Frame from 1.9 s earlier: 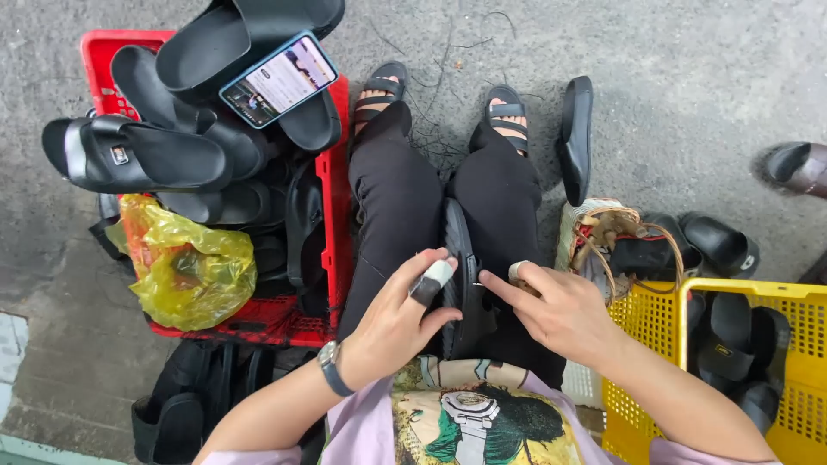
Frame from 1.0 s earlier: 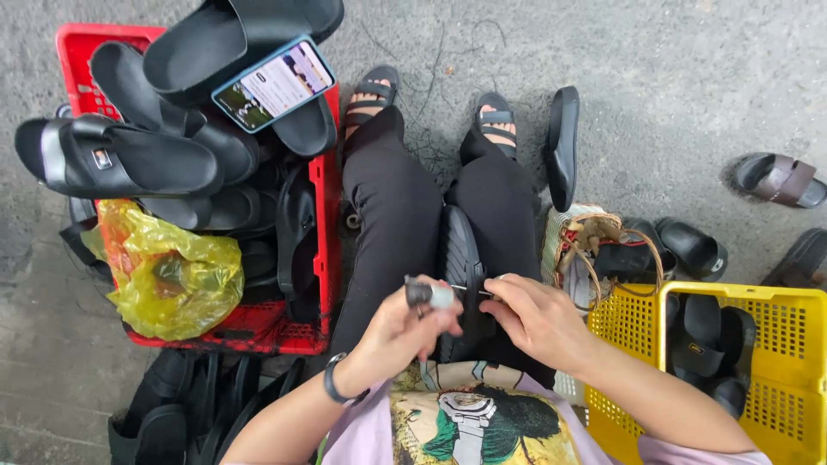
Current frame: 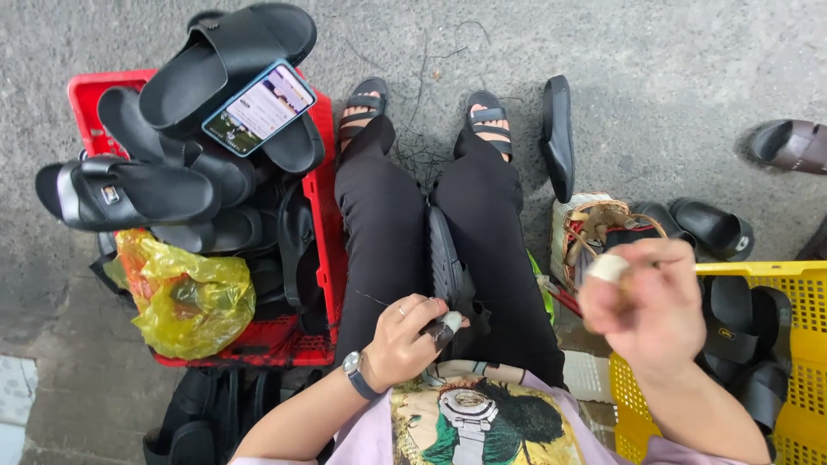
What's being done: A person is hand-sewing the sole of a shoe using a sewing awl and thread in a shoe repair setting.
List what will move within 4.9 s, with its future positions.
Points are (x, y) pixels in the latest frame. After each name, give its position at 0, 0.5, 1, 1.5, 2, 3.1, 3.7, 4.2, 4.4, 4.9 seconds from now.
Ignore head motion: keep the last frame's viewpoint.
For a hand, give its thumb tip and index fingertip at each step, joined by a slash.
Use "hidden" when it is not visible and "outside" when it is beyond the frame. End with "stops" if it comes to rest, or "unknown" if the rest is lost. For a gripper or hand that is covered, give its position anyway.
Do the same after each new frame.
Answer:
black slide sandal with buckle: (451, 278) (450, 276) (449, 281) (441, 269) (442, 275) (440, 290) (452, 277) (447, 272) (449, 282) (445, 268)
wooden-handled sewing awl: (623, 292) (640, 288) (518, 320) (498, 275) (501, 277) (494, 293) (518, 292) (495, 317) (531, 286) (501, 285)
left hand: (468, 319)/(432, 335) (466, 329)/(443, 287) (430, 268)/(465, 279) (354, 206)/(335, 209) (445, 296)/(436, 246) (438, 305)/(432, 289) (467, 308)/(453, 265) (468, 315)/(436, 334) (464, 326)/(416, 288) (406, 170)/(442, 200)
right hand: (645, 279)/(636, 261) (672, 281)/(653, 253) (493, 318)/(479, 304) (501, 282)/(466, 270) (500, 285)/(460, 273) (496, 307)/(463, 289) (526, 311)/(482, 289) (516, 319)/(506, 307) (528, 302)/(507, 261) (482, 289)/(467, 286)

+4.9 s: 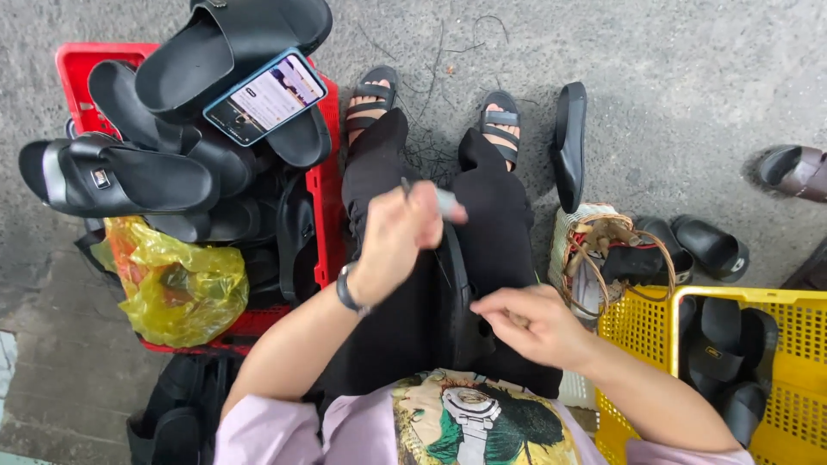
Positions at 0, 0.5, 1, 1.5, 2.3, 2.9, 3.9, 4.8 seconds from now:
wooden-handled sewing awl: (514, 318) (513, 298) (516, 305) (514, 302) (509, 305) (484, 310) (512, 346) (515, 296)
left hand: (428, 197)/(462, 229) (442, 309)/(435, 266) (458, 325)/(451, 276) (456, 325)/(449, 278) (459, 323)/(450, 275) (448, 319)/(437, 296) (450, 331)/(448, 339) (457, 322)/(446, 273)
right hand: (494, 319)/(479, 316) (515, 311)/(471, 298) (521, 316)/(474, 296) (516, 315)/(471, 300) (509, 318)/(474, 299) (484, 323)/(474, 306) (501, 346)/(486, 316) (515, 305)/(474, 296)

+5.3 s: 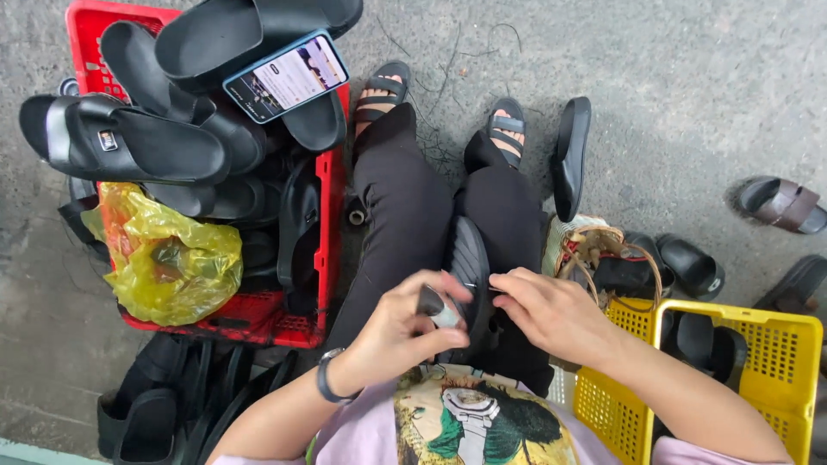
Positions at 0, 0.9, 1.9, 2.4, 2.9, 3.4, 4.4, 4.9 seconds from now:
black slide sandal with buckle: (469, 284) (467, 293) (466, 289) (470, 292) (492, 302) (479, 286) (469, 297) (478, 279)
wooden-handled sewing awl: (499, 288) (496, 291) (674, 319) (561, 351) (546, 329) (532, 276) (510, 288) (518, 292)
left hand: (465, 334)/(457, 321) (468, 307)/(457, 280) (476, 329)/(442, 341) (480, 325)/(465, 327) (474, 280)/(484, 277) (429, 222)/(426, 216) (466, 300)/(456, 274) (480, 307)/(466, 316)
right hand: (501, 303)/(495, 283) (503, 304)/(487, 285) (636, 329)/(632, 312) (552, 337)/(535, 322) (520, 314)/(508, 317) (530, 287)/(494, 273) (506, 298)/(489, 278) (532, 305)/(510, 295)

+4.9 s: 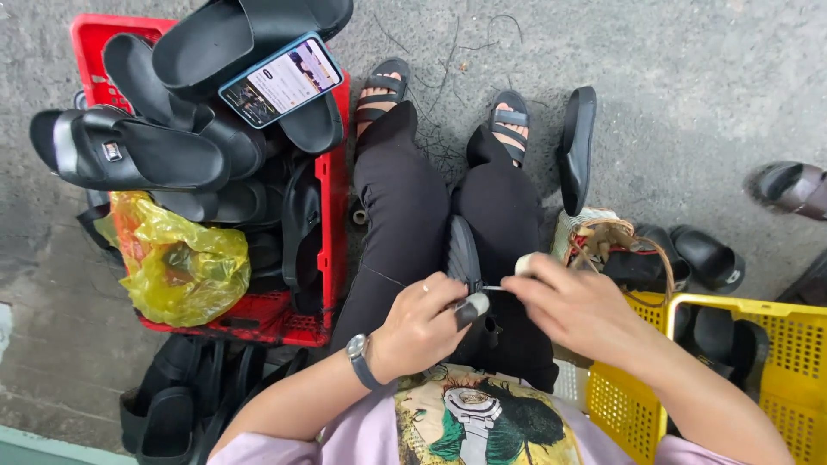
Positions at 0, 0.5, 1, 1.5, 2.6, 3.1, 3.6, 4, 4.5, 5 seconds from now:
wooden-handled sewing awl: (512, 288) (525, 317) (517, 287) (524, 291) (491, 291) (547, 296) (540, 287) (489, 312) (505, 315) (505, 299)
left hand: (473, 305)/(459, 314) (464, 298)/(442, 310) (413, 150)/(410, 173) (474, 309)/(467, 255) (447, 304)/(451, 294) (479, 311)/(465, 276) (485, 321)/(466, 261) (485, 327)/(465, 262) (470, 316)/(462, 263) (463, 316)/(457, 264)
right hand: (525, 301)/(503, 291) (508, 314)/(493, 291) (507, 286)/(489, 273) (527, 301)/(495, 284) (491, 298)/(488, 282) (543, 317)/(497, 288) (514, 310)/(507, 270) (485, 300)/(465, 272) (495, 304)/(479, 287) (496, 296)/(488, 263)

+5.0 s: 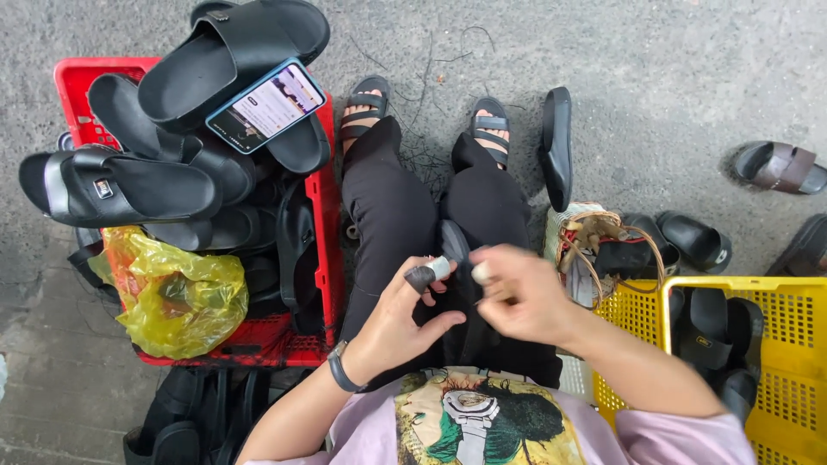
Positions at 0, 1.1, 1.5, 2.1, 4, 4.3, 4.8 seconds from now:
black slide sandal with buckle: (459, 291) (464, 297) (476, 297) (476, 297) (476, 297) (476, 297) (467, 312)
wooden-handled sewing awl: (501, 294) (505, 308) (526, 328) (554, 367) (615, 325) (609, 350) (536, 317)
red thread snips: hidden hidden hidden (599, 310) (580, 298) (578, 340) (505, 303)
left hand: (462, 315)/(452, 264) (464, 309)/(456, 291) (406, 291)/(401, 294) (445, 328)/(473, 333) outside (565, 380)/(562, 327) (494, 294)/(487, 287)
right hand: (493, 293)/(482, 261) (504, 296)/(493, 291) (501, 328)/(497, 327) (540, 366)/(544, 379) (598, 305)/(591, 291) (568, 358)/(563, 323) (493, 309)/(499, 281)

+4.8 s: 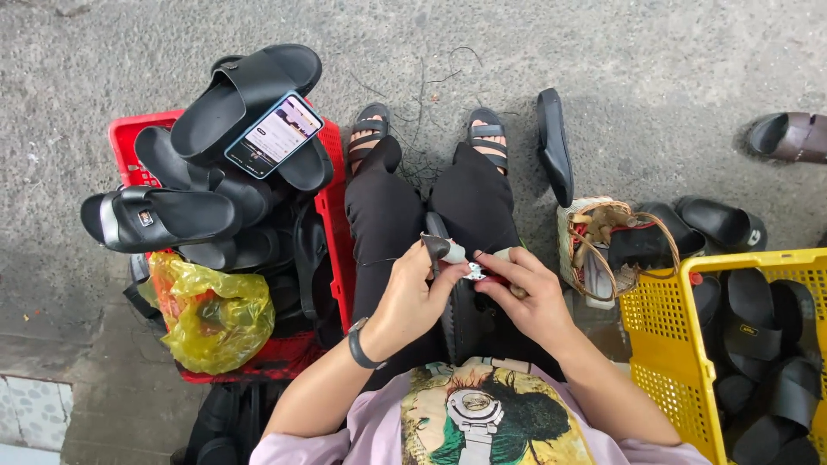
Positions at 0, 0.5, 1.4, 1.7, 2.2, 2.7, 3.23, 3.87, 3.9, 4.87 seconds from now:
black slide sandal with buckle: (455, 292) (452, 287) (452, 287) (461, 285) (326, 276) (243, 315) (217, 301) (295, 315) (296, 315) (315, 356)
wooden-handled sewing awl: (518, 289) (526, 286) (602, 254) (584, 290) (573, 285) (581, 247) (570, 268) (566, 268) (566, 267) (598, 154)
red thread snips: (483, 275) (485, 272) (581, 266) (556, 288) (566, 297) (577, 306) stops
left hand: (470, 267)/(464, 262) (412, 252)/(416, 213) (457, 317)/(416, 259) (480, 270)/(440, 228) (262, 326)/(193, 284) (175, 343)/(152, 339) (155, 353)/(130, 357) (266, 301)/(256, 304) (268, 302)/(257, 304) (402, 295)/(410, 268)
right hand: (478, 286)/(479, 258) (485, 281)/(479, 254) (583, 281)/(579, 259) (563, 304)/(565, 299) (567, 292)/(570, 274) (570, 250)/(574, 230) (562, 277)/(567, 253) (557, 274)/(558, 247) (557, 272)/(559, 245) (577, 157)/(583, 154)

